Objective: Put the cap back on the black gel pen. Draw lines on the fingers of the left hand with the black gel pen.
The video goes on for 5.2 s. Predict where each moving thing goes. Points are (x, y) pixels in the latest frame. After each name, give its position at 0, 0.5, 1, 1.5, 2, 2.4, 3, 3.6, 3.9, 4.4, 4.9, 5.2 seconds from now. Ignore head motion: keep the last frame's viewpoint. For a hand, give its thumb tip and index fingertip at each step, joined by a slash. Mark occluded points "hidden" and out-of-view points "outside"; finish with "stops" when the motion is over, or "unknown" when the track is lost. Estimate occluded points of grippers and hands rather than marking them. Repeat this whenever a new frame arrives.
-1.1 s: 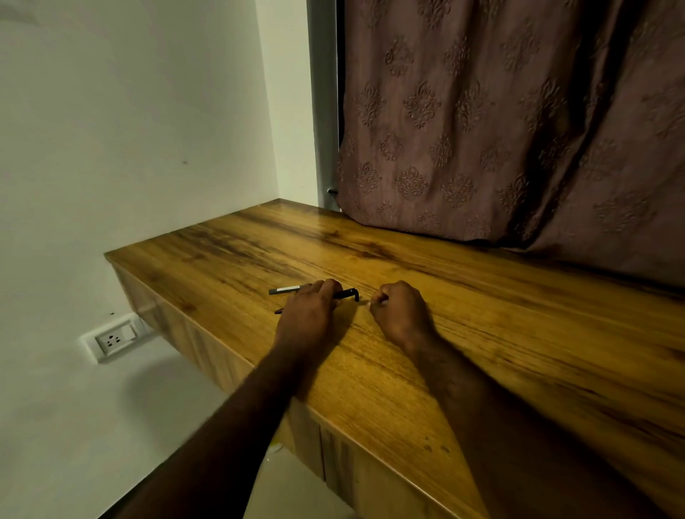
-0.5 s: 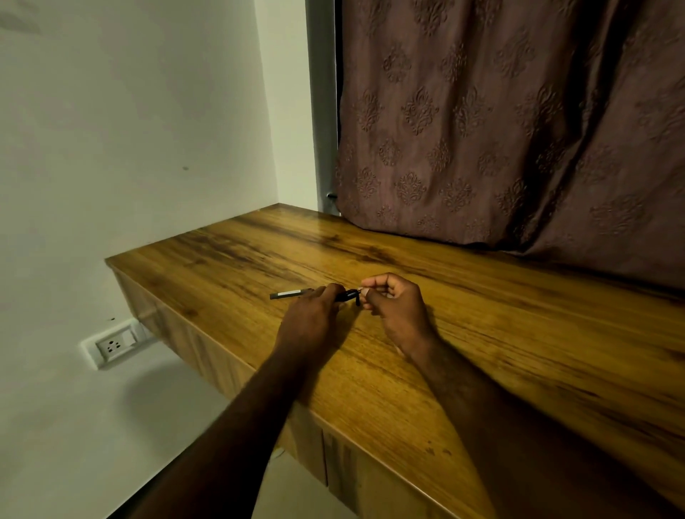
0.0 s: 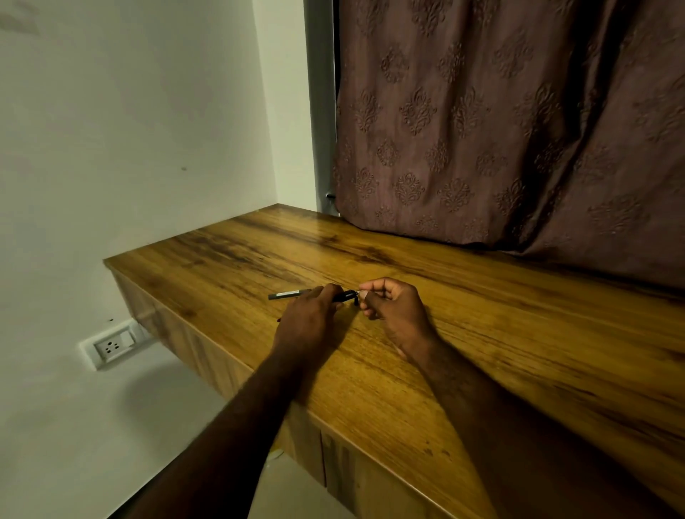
black gel pen: (319, 305) (319, 304) (317, 303) (308, 303) (312, 302) (312, 304) (318, 303) (346, 292) (356, 284) (370, 259) (378, 258) (381, 258)
left hand: (353, 304)/(345, 297) (353, 302)/(345, 297) (352, 302)/(345, 298) (338, 299)/(333, 293) (343, 302)/(338, 297) (343, 302)/(339, 297) (352, 304)/(344, 301) (343, 299)/(336, 288) (341, 304)/(346, 308) (345, 314)/(344, 306) (331, 315)/(339, 300) (334, 318)/(344, 301)
right hand: (363, 293)/(358, 288) (362, 293)/(358, 289) (360, 293)/(356, 294) (351, 303)/(351, 285) (365, 297)/(365, 289) (362, 296)/(364, 290) (360, 293)/(358, 296) (370, 283)/(371, 279) (382, 265)/(369, 264) (406, 216)/(376, 243) (410, 216)/(391, 244) (414, 215)/(395, 243)

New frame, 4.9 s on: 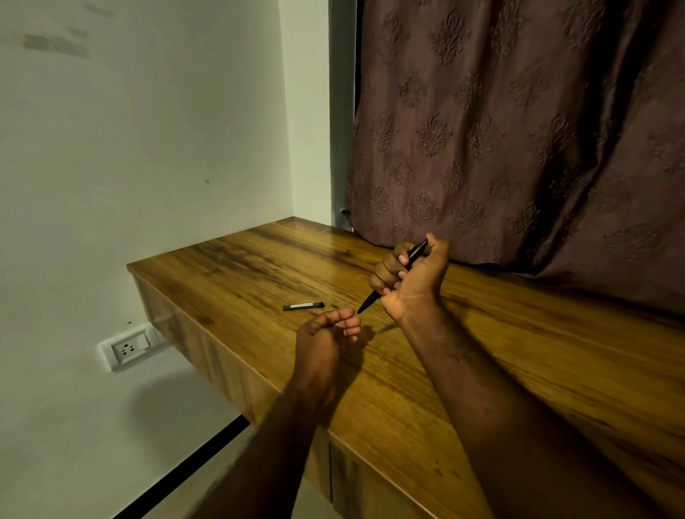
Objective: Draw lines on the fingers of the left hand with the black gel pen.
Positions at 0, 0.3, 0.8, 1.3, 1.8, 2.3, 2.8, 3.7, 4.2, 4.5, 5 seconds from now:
black gel pen: (393, 276) (396, 276) (398, 273) (402, 274) (402, 272) (407, 273) (407, 273) (399, 279) (395, 281) (373, 287) (334, 314)
left hand: (344, 330)/(352, 314) (346, 332)/(357, 316) (349, 334)/(358, 316) (352, 332)/(356, 309) (351, 333)/(354, 305) (352, 330)/(352, 305) (350, 332)/(352, 305) (349, 336)/(354, 309) (351, 320)/(347, 304) (341, 313)/(348, 316) (304, 315)/(304, 324)
right hand: (425, 236)/(406, 263) (429, 236)/(410, 262) (434, 234)/(413, 259) (439, 239)/(415, 260) (444, 241)/(417, 259) (451, 242)/(421, 260) (452, 243)/(422, 260) (440, 246)/(415, 264) (438, 244)/(406, 265) (408, 249)/(383, 266) (361, 314)/(359, 307)

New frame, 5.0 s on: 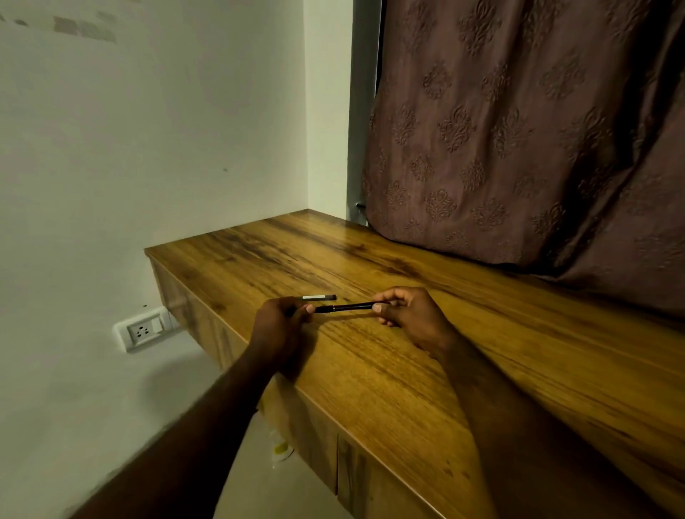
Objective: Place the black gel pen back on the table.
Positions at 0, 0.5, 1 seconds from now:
right hand: (374, 309)/(372, 302) (369, 321)/(367, 315) (357, 315)/(356, 308)

